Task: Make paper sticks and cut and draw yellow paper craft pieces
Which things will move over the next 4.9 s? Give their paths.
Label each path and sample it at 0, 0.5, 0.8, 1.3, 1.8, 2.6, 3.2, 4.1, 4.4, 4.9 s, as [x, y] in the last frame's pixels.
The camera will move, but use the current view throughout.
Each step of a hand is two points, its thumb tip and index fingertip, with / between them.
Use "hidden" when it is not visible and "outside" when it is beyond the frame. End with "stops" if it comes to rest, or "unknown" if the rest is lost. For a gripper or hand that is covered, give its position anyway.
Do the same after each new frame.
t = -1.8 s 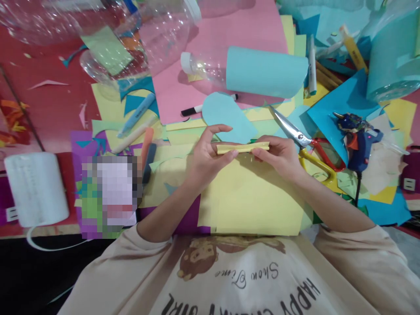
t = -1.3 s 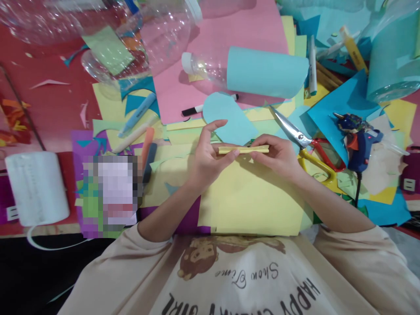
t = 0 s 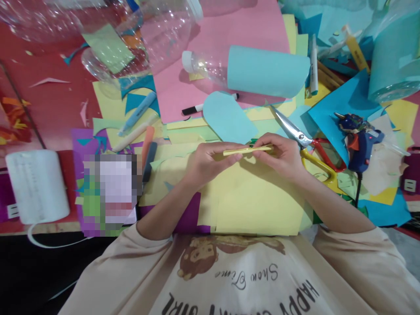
left hand: [243, 157]/[244, 148] [244, 156]/[247, 150] [244, 157]/[249, 148] [243, 158]/[243, 141] [242, 156]/[247, 147] [243, 157]/[243, 138] [242, 153]/[240, 139] [240, 151]/[242, 145] [238, 148]/[239, 142] [241, 149]/[242, 145]
right hand: [252, 152]/[254, 153] [252, 151]/[254, 153] [252, 150]/[253, 150] [254, 151]/[255, 147] [254, 152]/[253, 139] [257, 154]/[262, 115] [257, 154]/[259, 115] [255, 151]/[251, 146] [257, 148]/[252, 142] [255, 152]/[247, 147]

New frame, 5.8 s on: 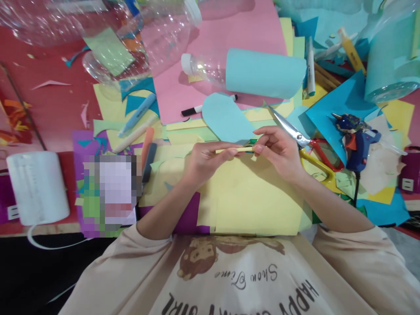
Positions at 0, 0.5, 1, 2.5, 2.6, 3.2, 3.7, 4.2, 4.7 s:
thin rolled yellow paper stick: [241, 150] [243, 150] [244, 145] [229, 130] [227, 124] [240, 138] [245, 144] [242, 132] hidden
small yellow paper rectangle: hidden hidden hidden [243, 169] [241, 155] [243, 166] stops
left hand: [238, 150]/[241, 148] [244, 154]/[244, 148] [236, 145]/[244, 141] [221, 132]/[224, 127] [215, 128]/[219, 125] [217, 128]/[233, 136] [221, 130]/[234, 141] [217, 127]/[231, 133] [214, 140]/[224, 126]
right hand: [254, 147]/[253, 134] [252, 149]/[248, 155] [259, 142]/[248, 147] [268, 142]/[257, 142] [270, 141]/[258, 139] [256, 153]/[258, 120] [259, 152]/[261, 113] [258, 153]/[258, 116] [257, 154]/[253, 144]

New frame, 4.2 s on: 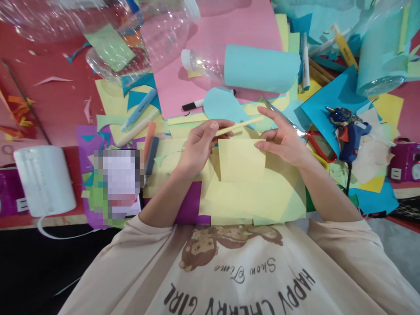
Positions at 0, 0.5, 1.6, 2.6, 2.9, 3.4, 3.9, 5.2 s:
left hand: [216, 120]/[230, 126] [214, 131]/[223, 118] [235, 142]/[238, 135] [242, 148]/[241, 145] [238, 144]/[239, 141] [237, 139]/[236, 140] [232, 139]/[233, 137] [233, 140]/[235, 136]
right hand: [255, 145]/[255, 110] [254, 146]/[251, 137] [253, 138]/[246, 138] [248, 148]/[245, 145] [251, 145]/[247, 142] [253, 141]/[250, 137] [258, 138]/[256, 133] [255, 140]/[253, 137]

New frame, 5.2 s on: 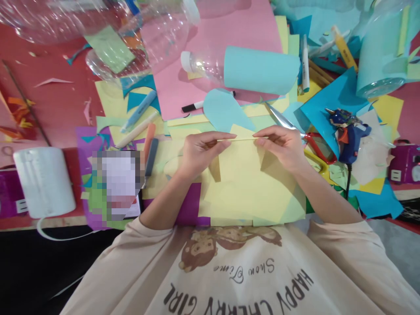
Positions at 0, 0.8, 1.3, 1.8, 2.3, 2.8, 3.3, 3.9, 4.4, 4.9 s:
left hand: [233, 141]/[234, 138] [232, 142]/[235, 139] [240, 150]/[241, 150] [237, 143]/[238, 141] [236, 145]/[238, 141] [238, 144]/[237, 139] [238, 145]/[237, 141] [235, 144]/[238, 140] [235, 144]/[237, 142] [235, 148]/[233, 145]
right hand: [254, 142]/[253, 139] [252, 146]/[249, 139] [246, 152]/[243, 150] [252, 144]/[248, 144] [252, 146]/[248, 142] [251, 146]/[249, 141] [253, 143]/[251, 139] [254, 144]/[253, 141] [253, 144]/[254, 140] [249, 149]/[248, 147]

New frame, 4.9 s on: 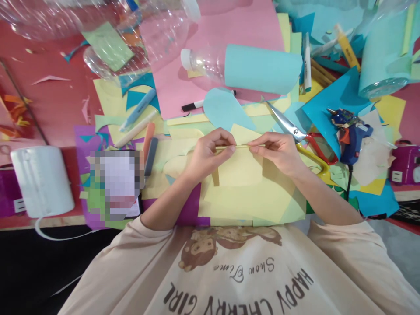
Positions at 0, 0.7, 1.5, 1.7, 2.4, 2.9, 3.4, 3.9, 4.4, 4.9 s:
left hand: [235, 148]/[233, 145] [237, 146]/[239, 144] [240, 147]/[240, 145] [242, 146]/[240, 144] [241, 146]/[243, 145] [241, 148]/[244, 145] [242, 146]/[242, 140] [243, 148]/[239, 138] [245, 151]/[240, 137] [239, 143]/[242, 142]

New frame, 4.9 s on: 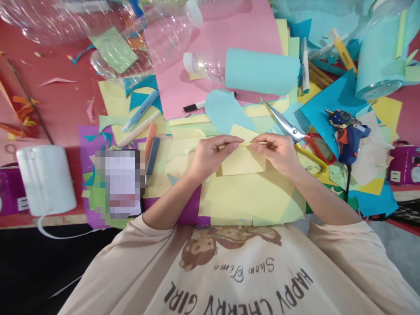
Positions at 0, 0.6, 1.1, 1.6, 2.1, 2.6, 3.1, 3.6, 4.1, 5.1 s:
small yellow paper rectangle: [243, 158] [243, 157] [243, 154] [247, 154] [259, 150] [257, 153] [255, 149] [256, 152] stops
left hand: [240, 143]/[242, 142] [241, 144]/[242, 142] [243, 148]/[238, 137] [242, 148]/[239, 137] [249, 157]/[244, 144] [253, 180]/[246, 128] [252, 179]/[245, 126] [250, 171]/[251, 130] [252, 185]/[247, 128] [252, 179]/[251, 131]
right hand: [249, 146]/[248, 149] [249, 147]/[248, 146] [247, 148]/[248, 152] [248, 149]/[249, 148] [245, 150]/[246, 152] [245, 149]/[245, 154] [248, 143]/[247, 160] [240, 156]/[253, 161] [244, 154]/[241, 167] [244, 152]/[257, 162]

